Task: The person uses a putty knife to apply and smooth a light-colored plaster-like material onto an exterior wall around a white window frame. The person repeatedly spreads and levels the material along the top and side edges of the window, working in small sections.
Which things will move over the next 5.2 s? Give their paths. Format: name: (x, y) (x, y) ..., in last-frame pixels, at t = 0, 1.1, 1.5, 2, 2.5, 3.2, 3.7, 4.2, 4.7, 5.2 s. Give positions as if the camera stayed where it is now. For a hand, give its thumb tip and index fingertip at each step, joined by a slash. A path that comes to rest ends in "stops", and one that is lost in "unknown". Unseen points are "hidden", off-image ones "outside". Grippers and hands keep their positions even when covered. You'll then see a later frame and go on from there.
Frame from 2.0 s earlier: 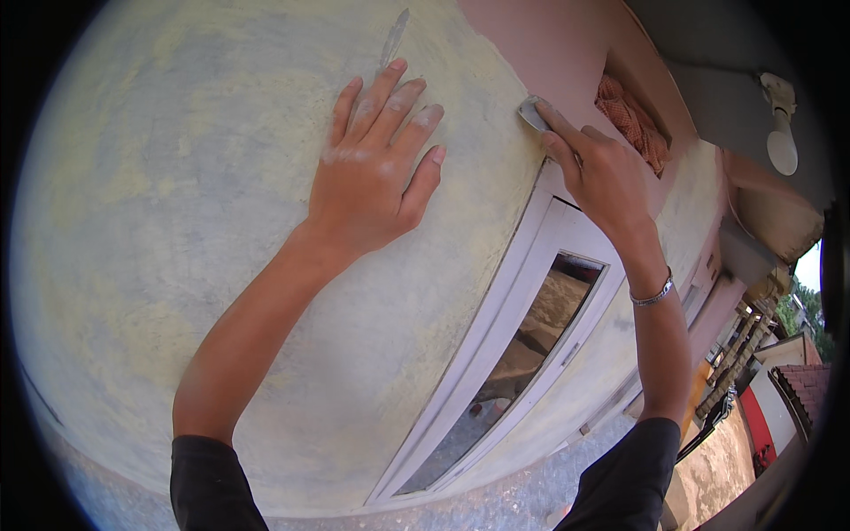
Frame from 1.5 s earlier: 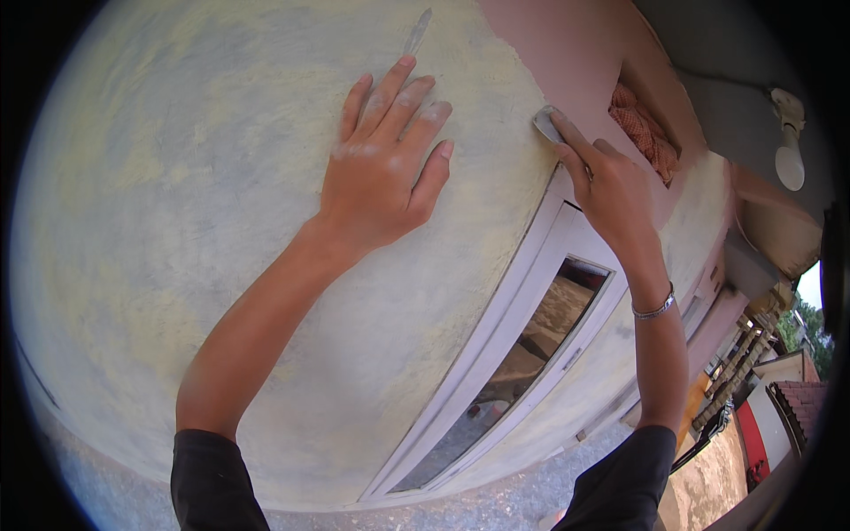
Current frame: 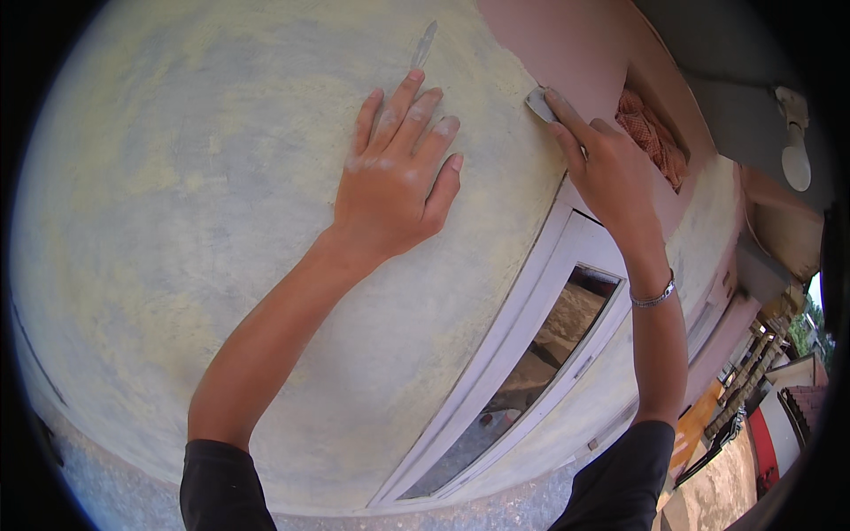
metal putty knife with dark handle: (550, 115) (529, 83) (526, 86) (521, 83) (508, 66) (503, 55) (498, 44) (496, 50) (489, 27) outside
left hand: (451, 157)/(450, 127) (453, 160)/(453, 128) (453, 166)/(458, 135) (450, 162)/(455, 130) (451, 163)/(455, 132) (454, 165)/(456, 133) (454, 165)/(455, 135) (455, 165)/(454, 135) (454, 167)/(458, 138) (412, 223)/(426, 196)
right hand: (555, 122)/(549, 90) (539, 96)/(531, 65) (537, 97)/(529, 67) (525, 87)/(519, 59) (515, 78)/(510, 53) (511, 71)/(512, 51) (506, 57)/(507, 38) (501, 52)/(501, 32) (490, 27)/(493, 16) outside

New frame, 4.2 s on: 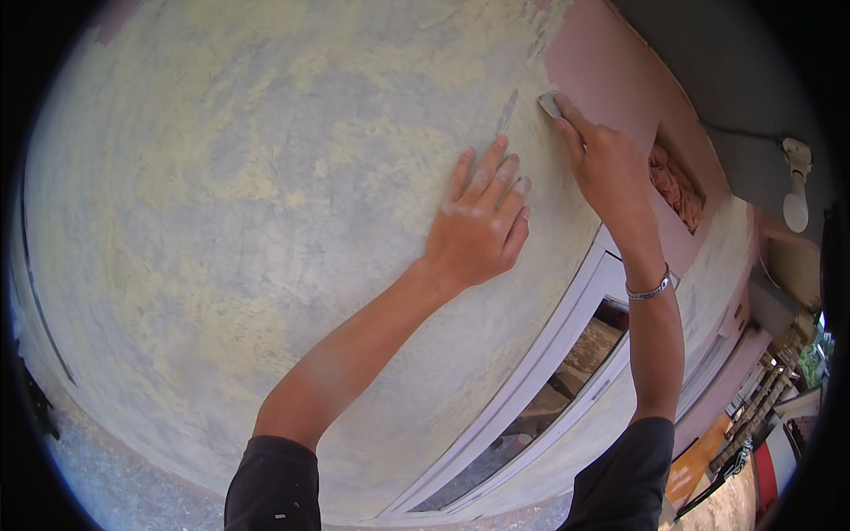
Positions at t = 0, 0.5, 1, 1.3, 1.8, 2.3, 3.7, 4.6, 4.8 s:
metal putty knife with dark handle: (558, 115) (553, 94) (546, 56) (543, 66) (531, 115) (414, 512) (602, 111) (557, 39) (554, 47)
left hand: (521, 212)/(521, 186) (520, 213)/(524, 189) (486, 257)/(499, 237) (467, 287)/(486, 267) (490, 291)/(511, 274) (329, 528)/(324, 522) (492, 57)/(483, 42) (471, 40)/(462, 16) (468, 43)/(462, 18)
right hand: (562, 119)/(562, 98) (556, 96)/(556, 82) (553, 69)/(550, 55) (548, 78)/(547, 62) (534, 123)/(530, 104) (410, 517)/(402, 498) (604, 151)/(608, 123) (565, 48)/(566, 54) (562, 50)/(563, 59)

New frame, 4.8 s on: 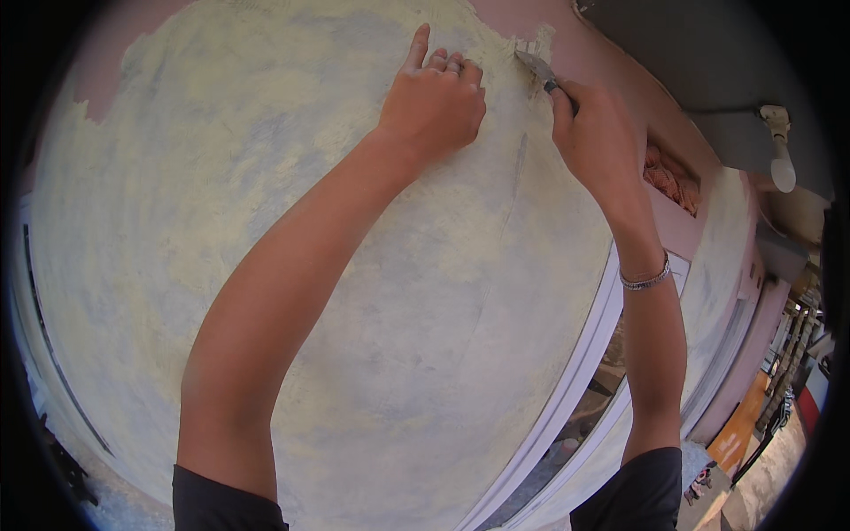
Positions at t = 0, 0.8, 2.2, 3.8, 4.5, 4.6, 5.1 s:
metal putty knife with dark handle: (549, 82) (542, 72) (541, 63) (561, 64) (559, 417) (581, 395) (606, 280)
left hand: (470, 90)/(459, 64) (467, 92)/(458, 66) (468, 98)/(460, 70) (459, 134)/(456, 107) outside outside outside
right hand: (557, 85)/(558, 91) (551, 81)/(551, 83) (548, 69)/(548, 74) (560, 77)/(558, 75) (565, 446)/(564, 425) (587, 422)/(590, 397) (602, 307)/(613, 281)

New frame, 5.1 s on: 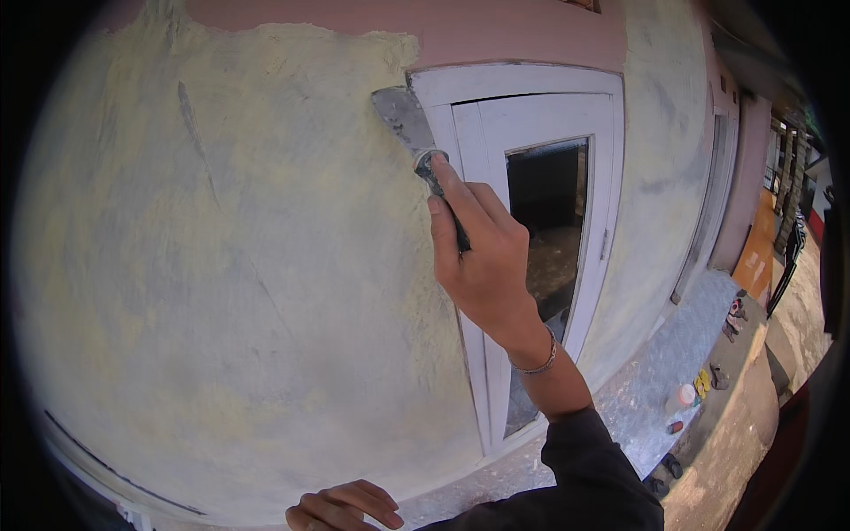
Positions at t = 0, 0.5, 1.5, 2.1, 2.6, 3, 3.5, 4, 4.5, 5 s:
metal putty knife with dark handle: (426, 157) (427, 147) (462, 133) (486, 135) (482, 121) (513, 101) (512, 102) (539, 101) (482, 125) (521, 108)
left hand: outside (324, 524)/(375, 514) (209, 280)/(202, 247) (212, 280)/(204, 248) (214, 278)/(207, 249) (215, 277)/(207, 248) (218, 278)/(210, 246) stops
right hand: (440, 197)/(441, 152) (442, 184)/(442, 142) (470, 171)/(471, 128) (489, 168)/(494, 129) (490, 160)/(495, 130) (520, 131)/(512, 127) (514, 132)/(506, 137) (502, 136)/(500, 142) (496, 143)/(496, 150) (511, 135)/(509, 142)

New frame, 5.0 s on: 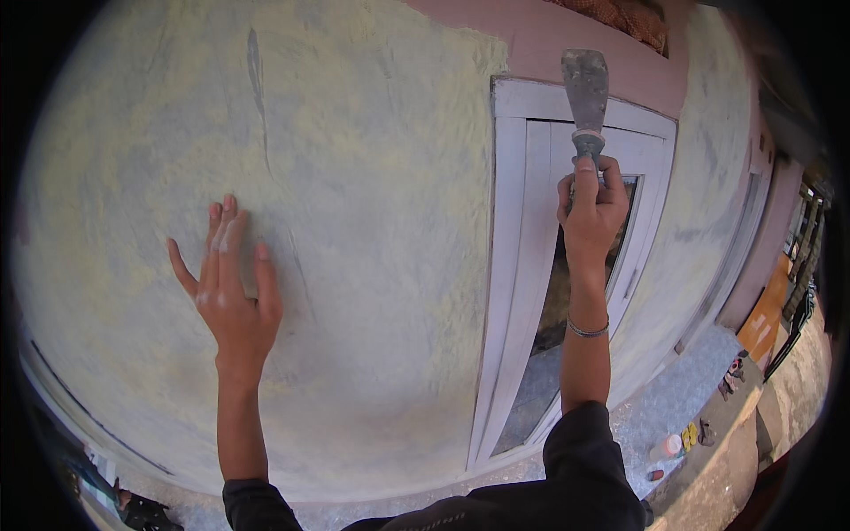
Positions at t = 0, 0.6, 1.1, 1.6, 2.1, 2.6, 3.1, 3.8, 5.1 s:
metal putty knife with dark handle: (587, 137) (576, 131) (566, 135) (583, 130) (559, 131) (553, 137) (547, 136) (562, 231) (530, 135)
left hand: (253, 246)/(245, 215) (258, 244)/(250, 212) (260, 244)/(251, 213) (261, 244)/(249, 214) (265, 243)/(252, 211) (269, 240)/(252, 203) (273, 240)/(253, 201) (260, 238)/(252, 194) (274, 172)/(261, 135)
right hand: (573, 161)/(568, 167) (565, 157)/(568, 163) (557, 156)/(560, 165) (561, 153)/(563, 163) (560, 152)/(562, 163) (544, 161)/(545, 173) (552, 158)/(551, 169) (561, 264)/(568, 225) (534, 160)/(541, 123)

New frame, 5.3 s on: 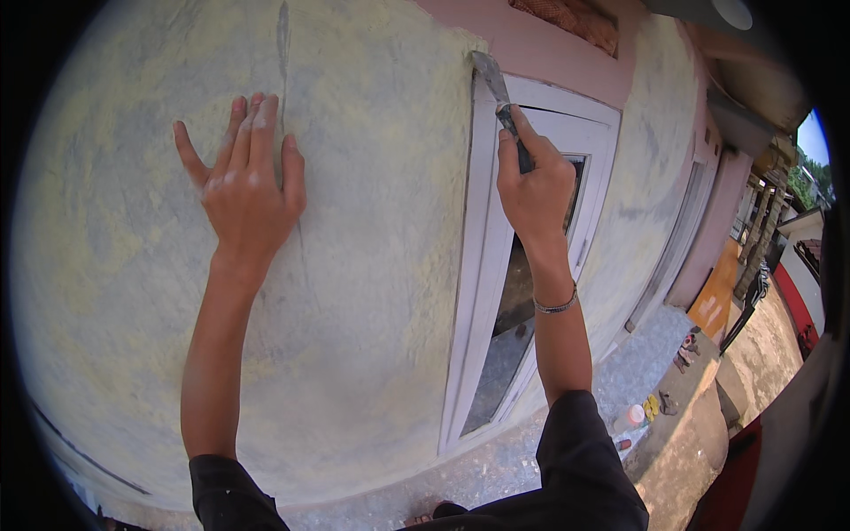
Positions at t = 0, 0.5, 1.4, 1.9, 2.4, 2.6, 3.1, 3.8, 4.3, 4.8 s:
metal putty knife with dark handle: (505, 109) (513, 105) (518, 112) (524, 97) (517, 90) (516, 109) (524, 100) (522, 98) (522, 96) (525, 84)
left hand: (281, 134)/(274, 96) (283, 136)/(275, 100) (287, 136)/(280, 99) (290, 137)/(282, 101) (289, 136)/(281, 98) (292, 135)/(283, 99) (292, 135)/(283, 100) (294, 133)/(277, 107) (212, 437)/(282, 313) (391, 442)/(414, 403)
right hand: (507, 137)/(515, 109) (516, 138)/(522, 111) (525, 132)/(531, 106) (530, 129)/(535, 104) (525, 124)/(529, 99) (523, 123)/(528, 97) (531, 123)/(534, 99) (530, 119)/(532, 94) (531, 115)/(535, 90) (533, 109)/(538, 83)

